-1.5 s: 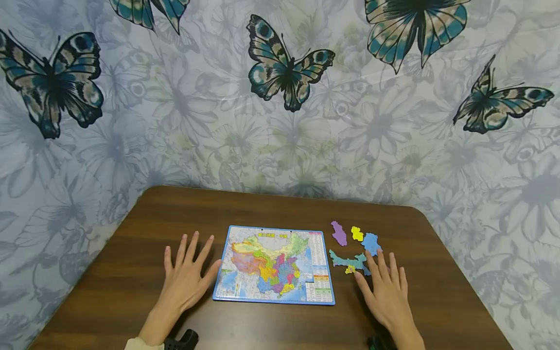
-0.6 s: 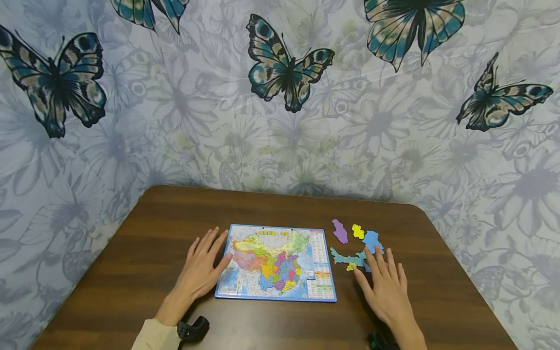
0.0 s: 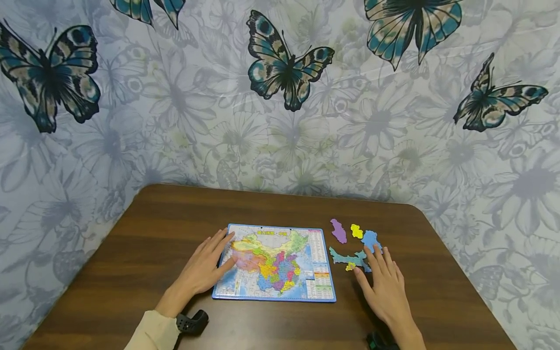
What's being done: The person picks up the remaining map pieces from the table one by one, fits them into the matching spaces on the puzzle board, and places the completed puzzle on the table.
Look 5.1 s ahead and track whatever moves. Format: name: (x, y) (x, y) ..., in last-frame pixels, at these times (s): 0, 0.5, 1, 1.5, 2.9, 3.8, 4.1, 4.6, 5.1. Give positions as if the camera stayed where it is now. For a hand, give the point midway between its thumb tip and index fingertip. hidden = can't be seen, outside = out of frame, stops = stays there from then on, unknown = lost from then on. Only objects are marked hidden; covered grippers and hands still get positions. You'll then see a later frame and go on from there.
yellow map puzzle piece: (356, 230) (356, 230) (356, 230) (356, 230) (352, 233) (352, 232) (348, 231) (344, 230) (338, 228)
right hand: (361, 259) (360, 256) (358, 247) (360, 237) (355, 240) (356, 236) (352, 235) (347, 235) (342, 234)

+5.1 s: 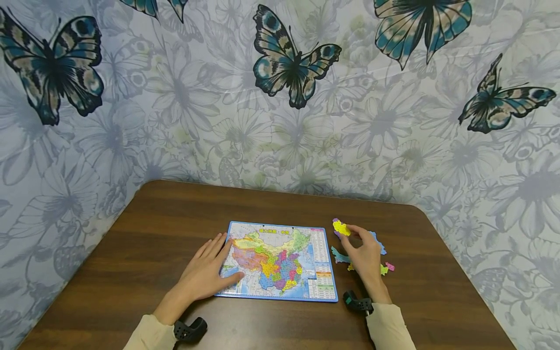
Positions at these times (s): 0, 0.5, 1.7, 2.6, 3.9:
yellow map puzzle piece: (341, 227) (333, 225) (305, 232) (283, 237) (260, 252)
right hand: (345, 234) (337, 230) (309, 238) (286, 242) (262, 257)

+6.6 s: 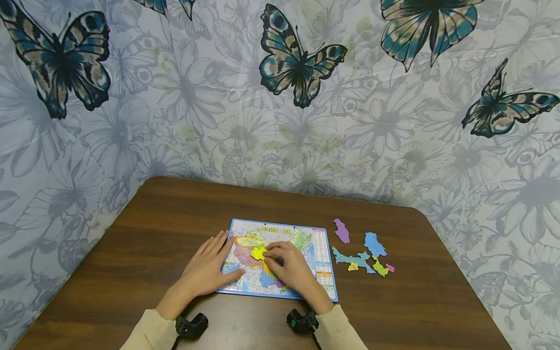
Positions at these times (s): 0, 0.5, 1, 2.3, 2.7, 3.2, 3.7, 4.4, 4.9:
yellow map puzzle piece: (259, 253) (260, 254) (258, 255) (262, 263) (261, 267) (256, 272) (254, 273) (258, 259) (259, 255)

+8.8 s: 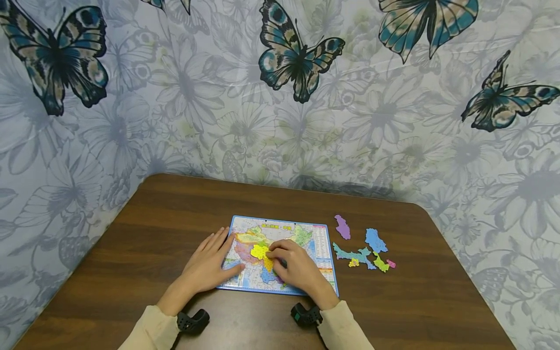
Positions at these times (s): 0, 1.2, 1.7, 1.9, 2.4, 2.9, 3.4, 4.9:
right hand: (268, 260) (265, 258) (266, 257) (265, 258) (265, 259) (265, 259) (266, 260) (292, 246)

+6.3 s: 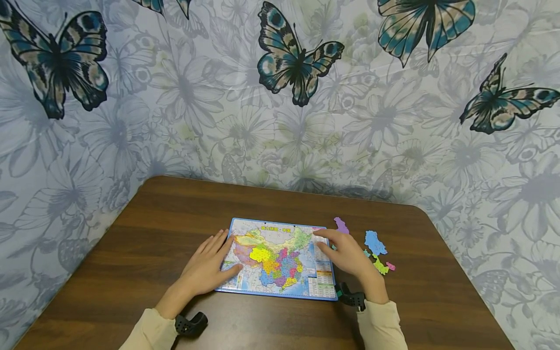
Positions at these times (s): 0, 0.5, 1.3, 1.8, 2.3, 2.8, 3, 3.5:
right hand: (316, 241) (323, 239) (330, 236) (337, 234) (347, 232) (358, 231) (360, 233) (366, 235)

